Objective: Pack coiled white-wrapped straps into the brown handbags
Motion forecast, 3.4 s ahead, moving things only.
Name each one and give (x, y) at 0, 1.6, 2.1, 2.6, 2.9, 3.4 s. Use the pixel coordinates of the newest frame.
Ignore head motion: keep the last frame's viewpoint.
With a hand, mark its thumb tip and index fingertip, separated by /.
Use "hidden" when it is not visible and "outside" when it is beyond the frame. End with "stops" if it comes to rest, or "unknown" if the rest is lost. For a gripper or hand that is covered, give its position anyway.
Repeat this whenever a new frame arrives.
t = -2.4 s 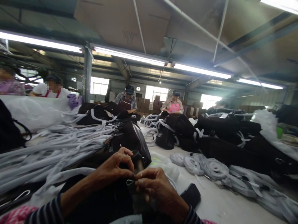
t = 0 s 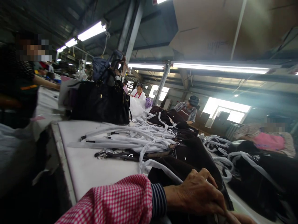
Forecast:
dark brown handbag with white-wrapped handles: (170, 180) (173, 176) outside (192, 207) stops
left hand: (227, 216)/(221, 209) (221, 217)/(216, 213) (207, 190)/(212, 195) outside outside outside

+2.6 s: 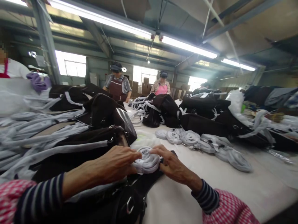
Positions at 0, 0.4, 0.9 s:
coiled white-wrapped strap: (147, 160) (152, 165) (153, 166)
left hand: (134, 167)/(137, 164) (140, 174)/(144, 173) (146, 177)/(146, 174)
right hand: (165, 165)/(150, 155) (169, 178)/(156, 172) (159, 174)/(157, 171)

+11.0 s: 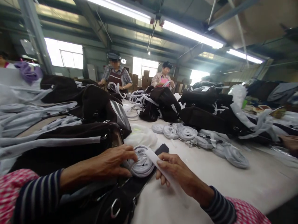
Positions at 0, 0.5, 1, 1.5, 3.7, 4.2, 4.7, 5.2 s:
coiled white-wrapped strap: (142, 162) (142, 162) (144, 164) (145, 164) (156, 162) (156, 192) (157, 192) (158, 192)
white wrapping strip: (165, 173) (151, 155) (152, 157) (153, 156) (174, 164) (169, 182) (167, 160) (166, 157)
left hand: (132, 172)/(137, 163) (134, 170)/(137, 166) (140, 162)/(138, 163) (142, 160)/(138, 163) unknown
right hand: (156, 161)/(157, 168) (148, 155)/(148, 157) (150, 159)/(151, 162) (153, 159)/(152, 162) (165, 164)/(161, 156) (161, 194)/(163, 185) (161, 167)/(164, 171) (156, 158)/(157, 158)

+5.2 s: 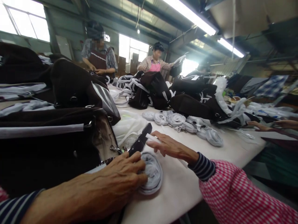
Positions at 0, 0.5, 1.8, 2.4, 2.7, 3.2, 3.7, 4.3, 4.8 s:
coiled white-wrapped strap: (150, 173) (148, 173) (146, 180) (147, 175) (147, 175) (146, 173) (147, 173) (148, 177) (148, 178)
white wrapping strip: (157, 142) (154, 167) (186, 169) (184, 157) (182, 155) (159, 156) (158, 156) (143, 154) (142, 155)
left hand: (133, 189)/(143, 188) (136, 188)/(144, 186) (138, 185)/(143, 165) (140, 191)/(145, 178) (139, 191)/(144, 177) (140, 191)/(145, 175) (139, 190)/(146, 175) (135, 188)/(145, 178) (136, 186)/(145, 176)
right hand: (148, 144)/(149, 143) (156, 172)/(156, 170) (147, 175)/(149, 180) (159, 175)/(158, 180) (157, 173)/(154, 179) (154, 180)/(155, 183) (156, 161)/(159, 155) (151, 168)/(147, 159) (147, 169)/(147, 162)

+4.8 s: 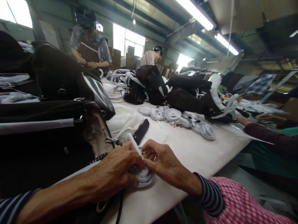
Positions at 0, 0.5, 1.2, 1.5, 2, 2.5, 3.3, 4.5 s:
white wrapping strip: (137, 149) (137, 146) (135, 145) (135, 143) (135, 142) (136, 139) (134, 138) (132, 141)
left hand: (131, 179)/(141, 169) (130, 179)/(142, 166) (130, 177)/(140, 165) (137, 169)/(140, 164) (136, 166)/(139, 162) (145, 171)/(146, 173) (143, 164)/(142, 169) (139, 170)/(147, 162)
right hand: (143, 163)/(142, 156) (150, 165)/(144, 160) (151, 170)/(147, 167) (152, 163)/(150, 168) (149, 168)/(150, 167) (151, 167)/(153, 161) (164, 179)/(152, 175) (150, 171)/(149, 171)

